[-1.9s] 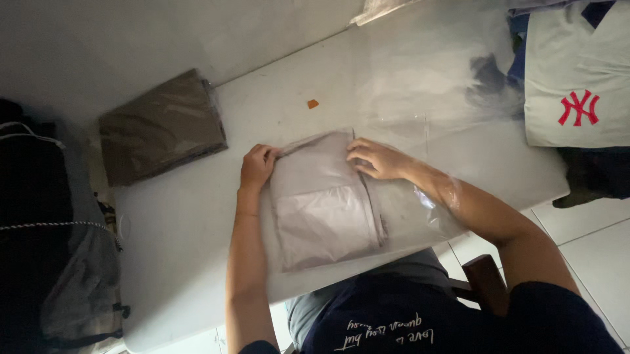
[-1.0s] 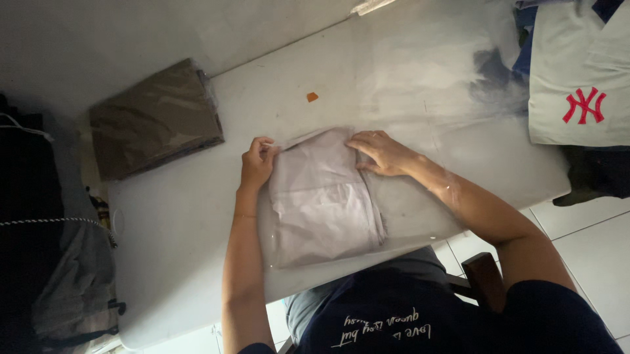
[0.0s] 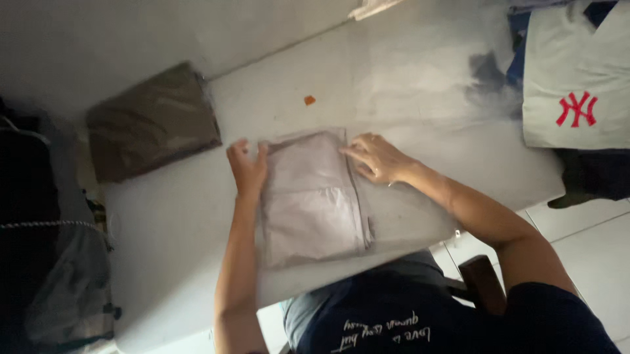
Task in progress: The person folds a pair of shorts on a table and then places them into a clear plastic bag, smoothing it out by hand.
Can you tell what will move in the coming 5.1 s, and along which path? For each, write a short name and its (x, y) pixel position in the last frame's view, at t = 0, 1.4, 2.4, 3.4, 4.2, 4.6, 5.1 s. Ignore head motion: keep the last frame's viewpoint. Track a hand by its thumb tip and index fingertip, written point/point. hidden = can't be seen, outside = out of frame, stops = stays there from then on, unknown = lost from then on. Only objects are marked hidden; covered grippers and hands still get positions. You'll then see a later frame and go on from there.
left hand: (269, 150)/(248, 143) (256, 154)/(242, 143) (261, 152)/(249, 144) (285, 170)/(272, 157) (286, 158)/(280, 149) (256, 160)/(254, 156) (248, 178)/(245, 165)
right hand: (354, 170)/(341, 151) (290, 170)/(273, 153) (275, 174)/(263, 148) (333, 177)/(320, 152) (346, 181)/(333, 160) (387, 162)/(376, 150) (411, 167)/(417, 149)

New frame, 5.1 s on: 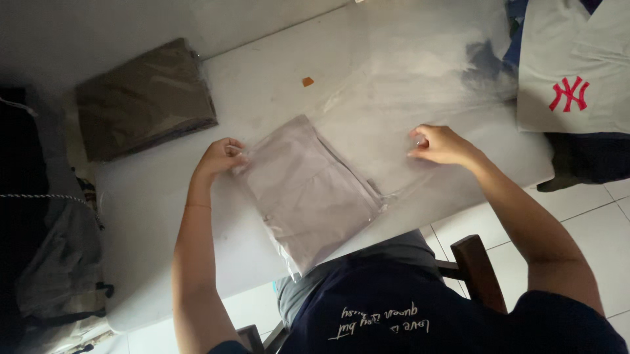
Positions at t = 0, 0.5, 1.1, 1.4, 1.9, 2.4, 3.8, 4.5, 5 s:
folded beige shorts: (307, 193) (313, 200) (312, 185) (311, 117) (329, 132) stops
clear plastic bag: (333, 173) (327, 172) (319, 162) (308, 92) (334, 167) (333, 169) (331, 142) (329, 137) (329, 135)
left hand: (245, 161)/(241, 148) (246, 172)/(242, 159) (272, 115)/(266, 117) (219, 135)/(216, 138) (286, 215)/(294, 204) (283, 217)/(297, 209) (263, 171)/(270, 180) (264, 159)/(266, 175) (338, 161)/(333, 136)
right hand: (408, 152)/(413, 135) (407, 106)/(418, 106) (376, 144)/(384, 141) (386, 107)/(396, 104) (399, 185)/(382, 177) (407, 188)/(391, 182) (397, 137)/(395, 143) (394, 129)/(395, 139) (393, 128)/(397, 135)

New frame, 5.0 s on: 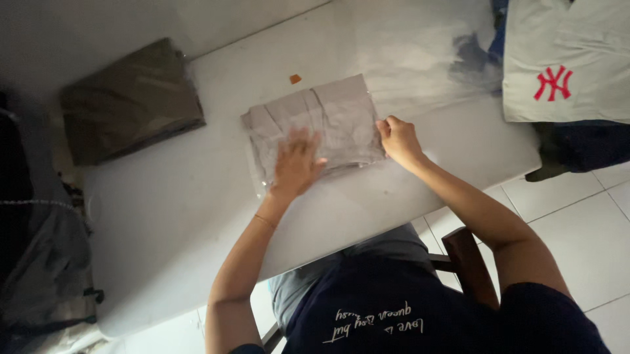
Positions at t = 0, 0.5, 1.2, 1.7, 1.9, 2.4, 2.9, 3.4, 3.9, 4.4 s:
folded beige shorts: (315, 132) (310, 130) (307, 126) (305, 126) (304, 126) (304, 127) (314, 149) stops
clear plastic bag: (315, 134) (310, 131) (307, 126) (305, 126) (304, 126) (304, 127) (314, 149) stops
left hand: (325, 159)/(319, 135) (312, 151)/(304, 126) (297, 149)/(294, 128) (296, 148)/(296, 129) (296, 149)/(296, 129) (297, 149)/(296, 130) (305, 183)/(300, 160) (289, 172)/(292, 152) (270, 170)/(272, 159) (253, 194)/(258, 176)
right hand: (379, 125)/(383, 131) (343, 133)/(341, 108) (339, 131)/(337, 112) (339, 130)/(338, 117) (339, 131)/(337, 117) (338, 132)/(338, 117) (347, 162)/(346, 144) (345, 155)/(342, 136) (354, 148)/(341, 135) (387, 152)/(367, 142)

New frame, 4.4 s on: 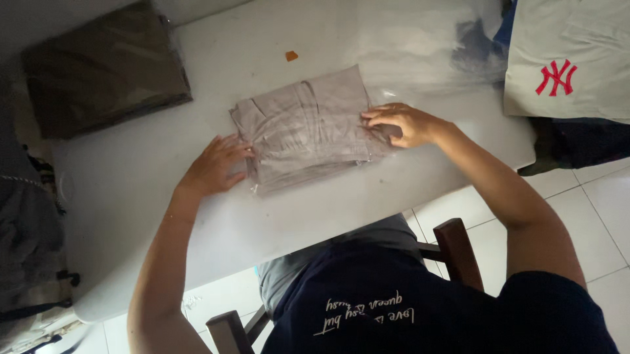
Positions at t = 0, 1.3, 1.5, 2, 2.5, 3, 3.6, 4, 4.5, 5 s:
left hand: (246, 175)/(252, 156) (252, 153)/(229, 142) (250, 167)/(232, 160) (263, 185)/(241, 175) (268, 194)/(263, 183) (267, 188)/(265, 190) (270, 190)/(266, 183) (268, 193)/(268, 192) stops
right hand: (389, 138)/(369, 127) (344, 111)/(360, 78) (349, 116)/(361, 84) (287, 190)/(274, 174) (288, 180)/(290, 174) (288, 182)/(285, 180) (282, 183)/(281, 184) (282, 187)/(281, 188) (282, 190)/(276, 188) (279, 191)/(283, 192)

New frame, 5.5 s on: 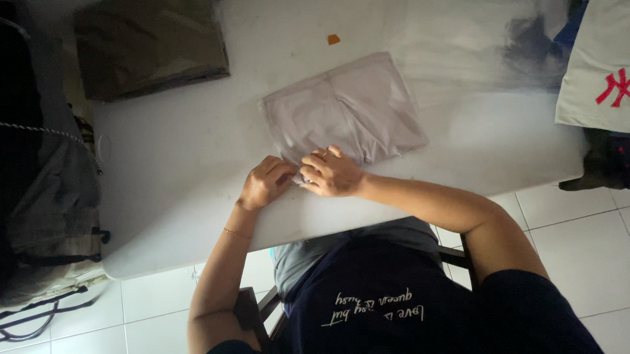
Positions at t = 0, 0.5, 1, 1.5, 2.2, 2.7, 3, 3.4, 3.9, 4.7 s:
folded beige shorts: (343, 116) (342, 116) (343, 115) (346, 114) (338, 116) (340, 122) (342, 125) (342, 129) stops
clear plastic bag: (343, 116) (342, 116) (343, 115) (346, 114) (338, 116) (340, 122) (342, 125) (342, 129) stops
left hand: (293, 175)/(295, 172) (293, 180)/(294, 176) (305, 180)/(294, 183) (339, 162)/(341, 142) (355, 148)/(337, 111) (348, 138)/(335, 108) (330, 114)/(318, 86) (303, 100)/(291, 83) (284, 92)/(262, 100) (314, 104)/(301, 86)
right hand: (304, 176)/(306, 175) (312, 188)/(300, 164) (374, 157)/(374, 158) (362, 176)/(367, 161) (347, 122)/(340, 103) (355, 104)/(355, 78) (355, 101)/(352, 76) (359, 94)/(360, 68) (360, 91)/(361, 66) (351, 96)/(356, 71)

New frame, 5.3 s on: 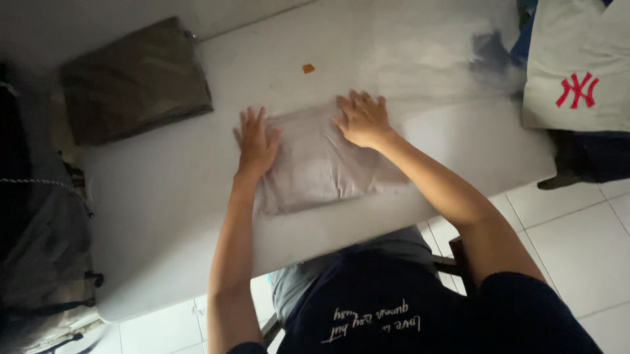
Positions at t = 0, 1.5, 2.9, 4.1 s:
folded beige shorts: (324, 155) (322, 158) (321, 161) (137, 84)
clear plastic bag: (324, 155) (322, 158) (321, 161) (137, 84)
left hand: (278, 130)/(265, 113) (280, 146)/(262, 134) (282, 203)/(252, 185) (119, 147)/(74, 119)
right hand: (336, 118)/(339, 100) (344, 131)/(361, 126) (375, 151)/(381, 120) (207, 87)/(197, 68)

